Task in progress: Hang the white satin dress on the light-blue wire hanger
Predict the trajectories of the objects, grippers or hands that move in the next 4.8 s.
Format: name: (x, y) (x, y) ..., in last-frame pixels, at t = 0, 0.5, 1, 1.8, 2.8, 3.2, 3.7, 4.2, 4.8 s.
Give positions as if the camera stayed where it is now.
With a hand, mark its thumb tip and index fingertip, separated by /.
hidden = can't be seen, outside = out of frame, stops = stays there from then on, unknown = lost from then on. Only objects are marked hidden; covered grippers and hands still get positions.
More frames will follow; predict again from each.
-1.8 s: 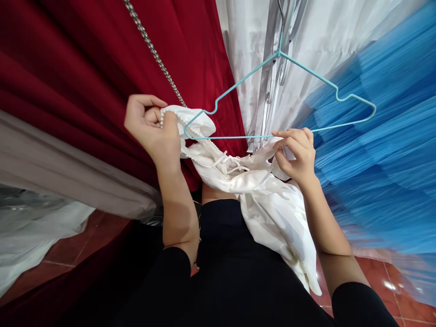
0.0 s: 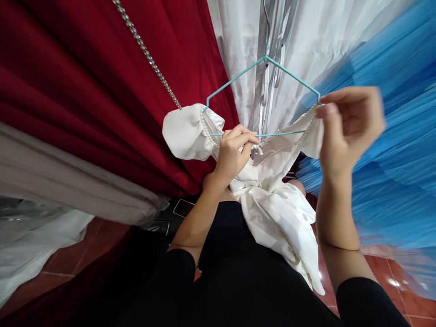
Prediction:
left hand: (248, 137)/(258, 145) (206, 122)/(205, 109) (223, 120)/(228, 129) (239, 139)/(252, 135) (249, 151)/(256, 140) (192, 149)/(189, 143) (231, 106)/(225, 96) (255, 136)/(268, 139) (254, 136)/(265, 137)
right hand: (327, 104)/(323, 101) (261, 142)/(254, 136) (262, 142)/(249, 137) (307, 111)/(306, 101) (289, 135)/(282, 135) (293, 135)/(286, 135) (292, 137)/(285, 139) (334, 139)/(338, 142) (291, 121)/(290, 123)

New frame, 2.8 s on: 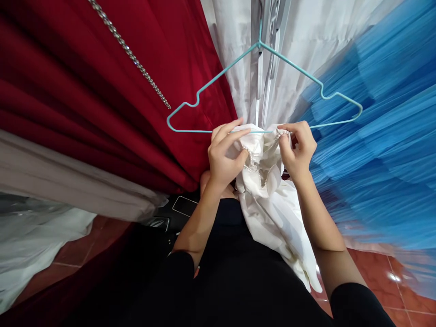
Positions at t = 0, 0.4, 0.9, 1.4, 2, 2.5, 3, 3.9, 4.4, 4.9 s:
white satin dress: (269, 195) (262, 193) (258, 193) (263, 192) (258, 192) (254, 186) (258, 187) (270, 193) stops
left hand: (243, 148)/(250, 136) (185, 147)/(181, 140) (219, 99)/(212, 88) (249, 133)/(263, 135) (248, 132)/(260, 133) (208, 110)/(207, 100) (163, 125)/(167, 131) (240, 136)/(247, 134) (236, 135)/(244, 135) (242, 135)/(248, 134)
right hand: (285, 131)/(277, 131) (289, 131)/(282, 131) (288, 133)/(281, 135) (334, 134)/(338, 138) (284, 115)/(283, 118) (260, 140)/(252, 133) (265, 138)/(252, 131) (308, 104)/(298, 99) (339, 95)/(337, 84) (317, 145)/(315, 147)

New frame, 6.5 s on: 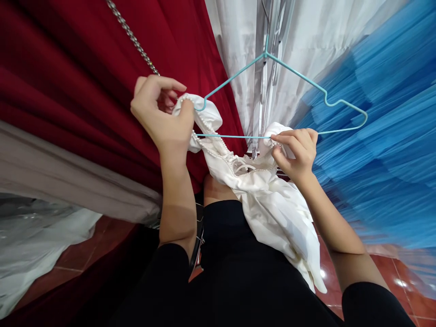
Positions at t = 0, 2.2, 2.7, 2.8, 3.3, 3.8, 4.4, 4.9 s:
light-blue wire hanger: (266, 55) (266, 55) (267, 55) (265, 56) (264, 56) (265, 57) (265, 56) (257, 53)
white satin dress: (264, 193) (258, 185) (257, 184) (258, 184) (264, 186) (261, 184) (272, 194) (275, 193)
right hand: (276, 143)/(270, 138) (259, 138)/(252, 133) (262, 139)/(254, 134) (262, 139)/(254, 133) (264, 140)/(254, 134) (265, 140)/(255, 134) (268, 144)/(256, 138) (340, 103)/(332, 101)

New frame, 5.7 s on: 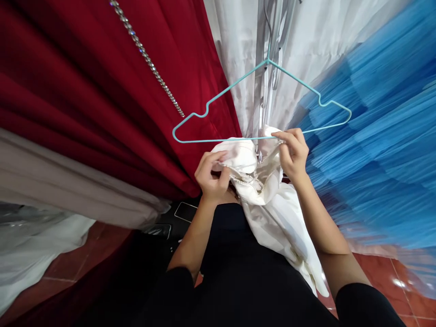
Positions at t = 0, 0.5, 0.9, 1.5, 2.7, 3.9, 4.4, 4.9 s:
white satin dress: (269, 200) (265, 196) (272, 196) (272, 191) (262, 187) (274, 195) (274, 198) (272, 200)
left hand: (225, 162)/(226, 150) (183, 103)/(160, 91) (260, 144)/(272, 143) (252, 144)/(268, 144) (159, 106)/(165, 106) (243, 144)/(254, 141) (245, 143)/(258, 141) (243, 159)/(246, 149)
right hand: (283, 142)/(270, 136) (284, 145)/(272, 138) (285, 145)/(274, 140) (380, 101)/(386, 97) (271, 142)/(259, 134) (338, 102)/(332, 97) (324, 148)/(328, 149) (275, 137)/(273, 136)

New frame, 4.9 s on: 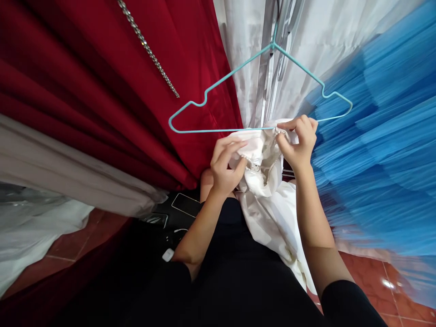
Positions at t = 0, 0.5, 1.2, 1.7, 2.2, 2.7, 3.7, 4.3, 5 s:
white satin dress: (269, 198) (260, 193) (265, 195) (269, 190) (268, 195) (268, 194) (263, 186) (269, 199) (271, 194)
left hand: (242, 154)/(246, 144) (168, 95)/(153, 95) (270, 134)/(279, 138) (265, 135)/(273, 140) (266, 133)/(273, 137) (266, 133)/(273, 129) (180, 128)/(176, 130) (250, 134)/(258, 136) (244, 133)/(251, 134)
right hand: (277, 133)/(275, 131) (282, 138)/(279, 137) (281, 142)/(277, 139) (370, 122)/(377, 128) (331, 90)/(335, 88) (267, 135)/(261, 118) (269, 139)/(256, 132) (266, 149)/(256, 138) (354, 89)/(348, 91)

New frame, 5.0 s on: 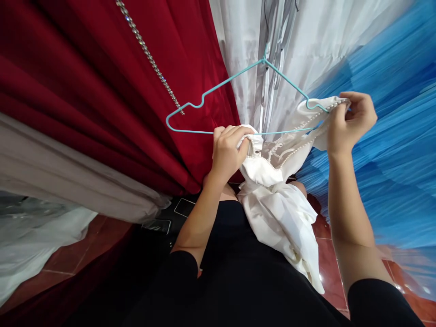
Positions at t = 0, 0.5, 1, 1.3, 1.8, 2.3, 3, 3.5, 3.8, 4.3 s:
white satin dress: (272, 193) (274, 192) (270, 196) (269, 199) (262, 190) (267, 190) (270, 187) (269, 186) (269, 189) (260, 183)
left hand: (246, 137)/(252, 138) (248, 138)/(256, 139) (254, 146)/(263, 142) (225, 162)/(223, 155) (193, 96)/(181, 94) (261, 134)/(267, 137) (253, 141)/(266, 142) (252, 138)/(264, 139) (252, 137)/(262, 140) (218, 118)/(217, 106)
right hand: (342, 95)/(336, 97) (348, 132)/(347, 132) (271, 142)/(267, 136) (280, 141)/(272, 135) (278, 141)/(268, 135) (277, 144)/(269, 137) (381, 115)/(387, 126) (318, 99)/(321, 119) (260, 139)/(258, 132) (257, 138)/(253, 136)

